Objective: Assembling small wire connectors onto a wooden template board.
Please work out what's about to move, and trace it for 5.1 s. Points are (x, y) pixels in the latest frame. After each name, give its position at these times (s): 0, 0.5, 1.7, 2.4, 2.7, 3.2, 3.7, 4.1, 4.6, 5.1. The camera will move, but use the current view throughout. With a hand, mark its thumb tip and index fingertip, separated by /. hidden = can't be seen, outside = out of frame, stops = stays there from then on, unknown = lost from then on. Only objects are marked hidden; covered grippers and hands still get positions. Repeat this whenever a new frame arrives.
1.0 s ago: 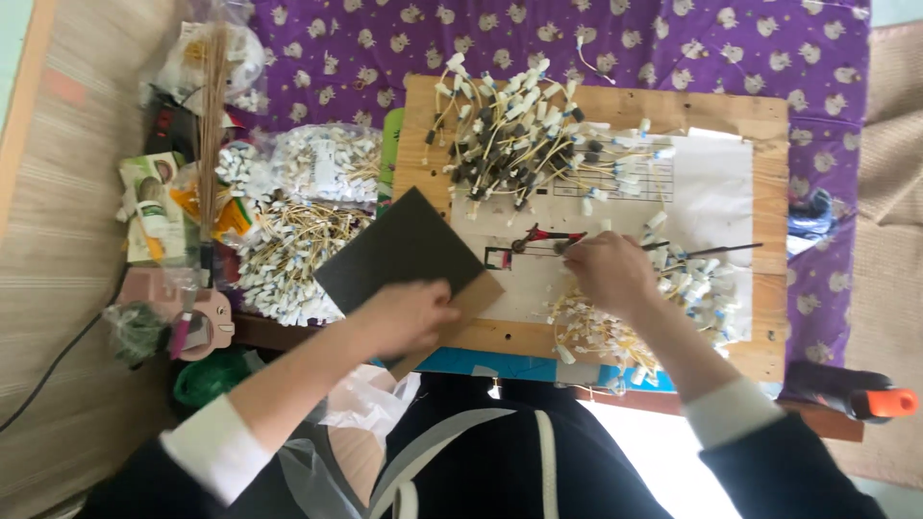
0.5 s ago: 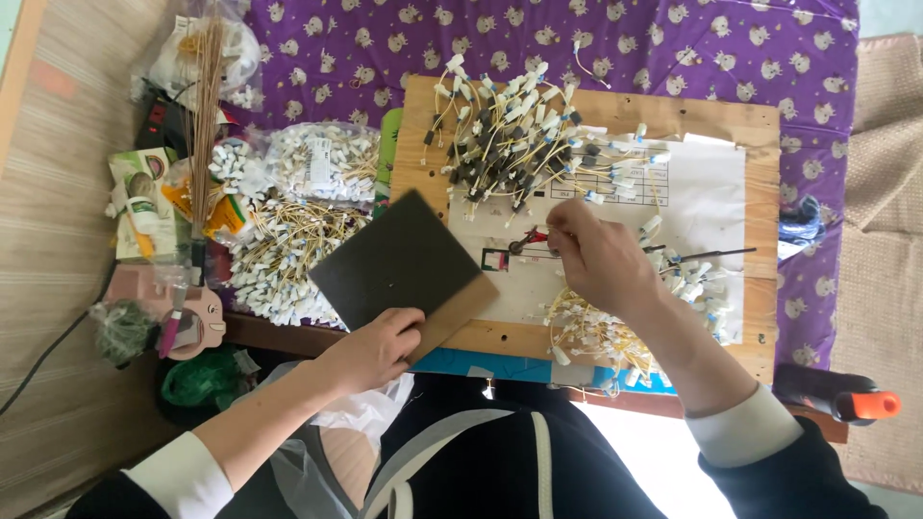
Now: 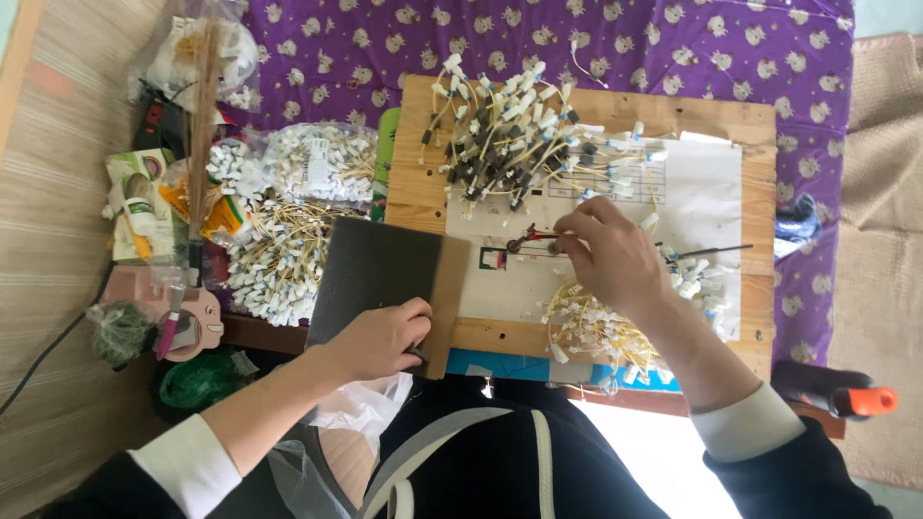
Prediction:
small black foam piece: hidden (523, 265) (554, 237) (557, 241) (556, 227) (565, 242) (571, 248) hidden hidden hidden
yellow wire with white connector: (542, 252) (547, 250) (560, 247) (559, 247) (565, 230) (574, 244) (578, 250) (571, 255) hidden hidden
left hand: (417, 364)/(407, 348) (522, 272)/(512, 270) (558, 249)/(551, 252) (559, 235)/(545, 253) (525, 220)/(570, 246) (573, 251)/(565, 226) (552, 228)/(567, 199) (576, 264)/(587, 245) (467, 239)/(473, 233) (431, 381)/(420, 377)
right hand: (563, 238)/(559, 232) (575, 237)/(567, 228) (571, 240)/(565, 231) (575, 239)/(565, 239) (582, 222)/(571, 225) (592, 237)/(586, 241) (594, 248)/(590, 252) (579, 262)/(565, 268) (651, 206)/(656, 207) (583, 208)/(581, 208)

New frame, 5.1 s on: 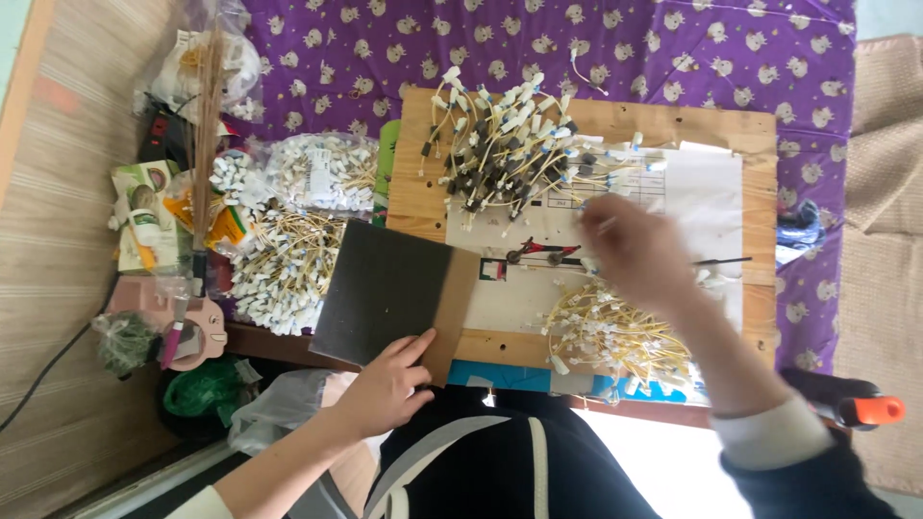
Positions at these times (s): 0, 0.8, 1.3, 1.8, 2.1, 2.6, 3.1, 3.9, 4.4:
small black foam piece: hidden (519, 273) (577, 271) (555, 256) (552, 253) (555, 256) (574, 260) (578, 270) (529, 192)
yellow wire with white connector: hidden (551, 259) (559, 256) (563, 259) (562, 258) (562, 260) (586, 262) (568, 271) (544, 171)
left hand: (433, 395)/(421, 390) (512, 281)/(508, 260) (577, 282)/(571, 264) (557, 268)/(547, 269) (554, 263)/(543, 267) (554, 258)/(551, 291) (563, 241)/(587, 245) (578, 292)/(598, 234) (536, 161)/(545, 156)
right hand: (583, 223)/(581, 223) (574, 254)/(560, 229) (576, 258)/(554, 219) (583, 251)/(558, 244) (583, 254)/(559, 245) (570, 257)/(566, 254) (603, 264)/(589, 256) (603, 269)/(592, 280) (669, 220)/(652, 209)

